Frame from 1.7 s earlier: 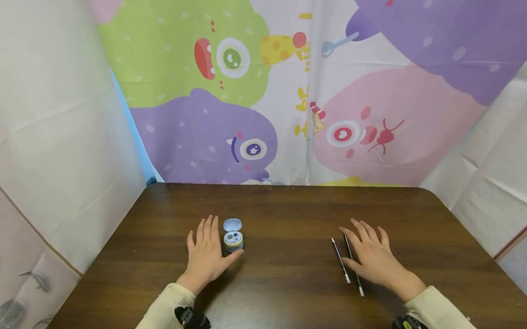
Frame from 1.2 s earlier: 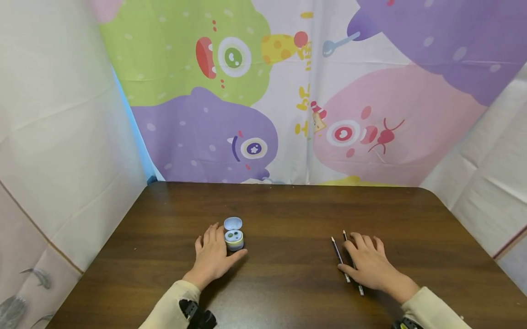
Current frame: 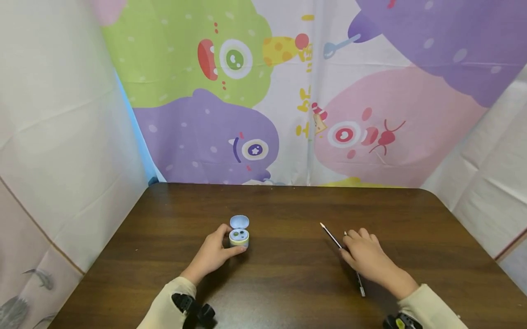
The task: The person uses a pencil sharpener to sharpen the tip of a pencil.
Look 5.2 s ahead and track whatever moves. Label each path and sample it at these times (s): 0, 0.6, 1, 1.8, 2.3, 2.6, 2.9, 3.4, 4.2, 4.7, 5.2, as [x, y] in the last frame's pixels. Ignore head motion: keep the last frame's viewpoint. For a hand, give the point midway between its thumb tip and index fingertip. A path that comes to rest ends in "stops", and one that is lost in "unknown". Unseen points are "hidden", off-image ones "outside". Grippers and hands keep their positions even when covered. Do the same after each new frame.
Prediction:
light blue pencil sharpener: [239, 236] [253, 224] [261, 225] [269, 238] [269, 242] [273, 244] [274, 244] [275, 247] [279, 251] [277, 248] [281, 253]
short dark blue pencil: [336, 241] [325, 221] [318, 220] [311, 229] [301, 238] [298, 240] [298, 239] [298, 243] [302, 248] [298, 246] [303, 251]
left hand: [239, 237] [250, 227] [256, 226] [264, 237] [266, 238] [267, 241] [268, 240] [269, 241] [272, 245] [270, 243] [275, 247]
right hand: [336, 248] [329, 225] [323, 219] [314, 227] [307, 235] [301, 237] [301, 235] [303, 236] [299, 243] [295, 244] [297, 250]

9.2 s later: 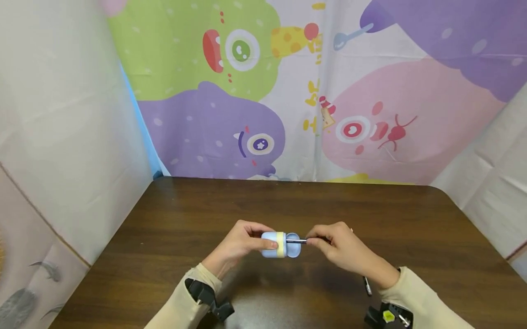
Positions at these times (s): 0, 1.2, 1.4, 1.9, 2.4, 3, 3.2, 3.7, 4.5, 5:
right hand: [300, 239] [303, 244] [305, 247] [303, 243] [305, 252] [304, 246] [305, 243] [309, 252] [303, 236] [304, 247]

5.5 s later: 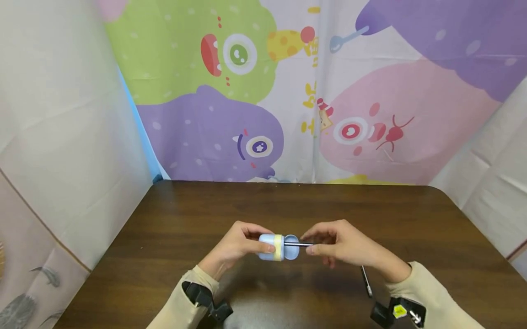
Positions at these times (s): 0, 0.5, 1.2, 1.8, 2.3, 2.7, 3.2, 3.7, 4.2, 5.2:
short dark blue pencil: [303, 244] [302, 247] [307, 251] [316, 247] [330, 229] [331, 234] [323, 244] stops
right hand: [299, 244] [300, 246] [309, 251] [317, 249] [323, 232] [325, 235] [317, 244] [315, 247] [315, 246] [348, 247]

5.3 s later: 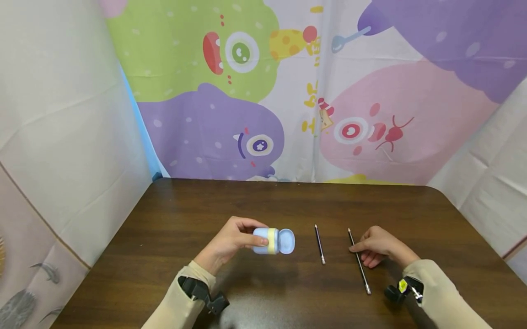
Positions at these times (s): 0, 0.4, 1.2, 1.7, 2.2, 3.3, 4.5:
long black pencil: [359, 260] [360, 260] [354, 223] [331, 234] [319, 239] [308, 240] [310, 237]
right hand: [347, 247] [349, 248] [335, 215] [320, 230] [311, 237] [301, 235] [307, 229]

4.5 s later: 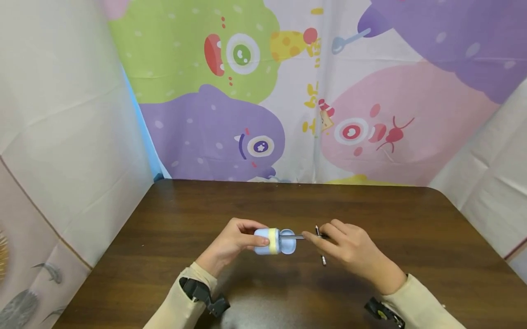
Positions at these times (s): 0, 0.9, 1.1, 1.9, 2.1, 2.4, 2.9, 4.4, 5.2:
right hand: [308, 229] [306, 243] [309, 244] [306, 243] [307, 244] [304, 244] [309, 244] [301, 245] [302, 243]

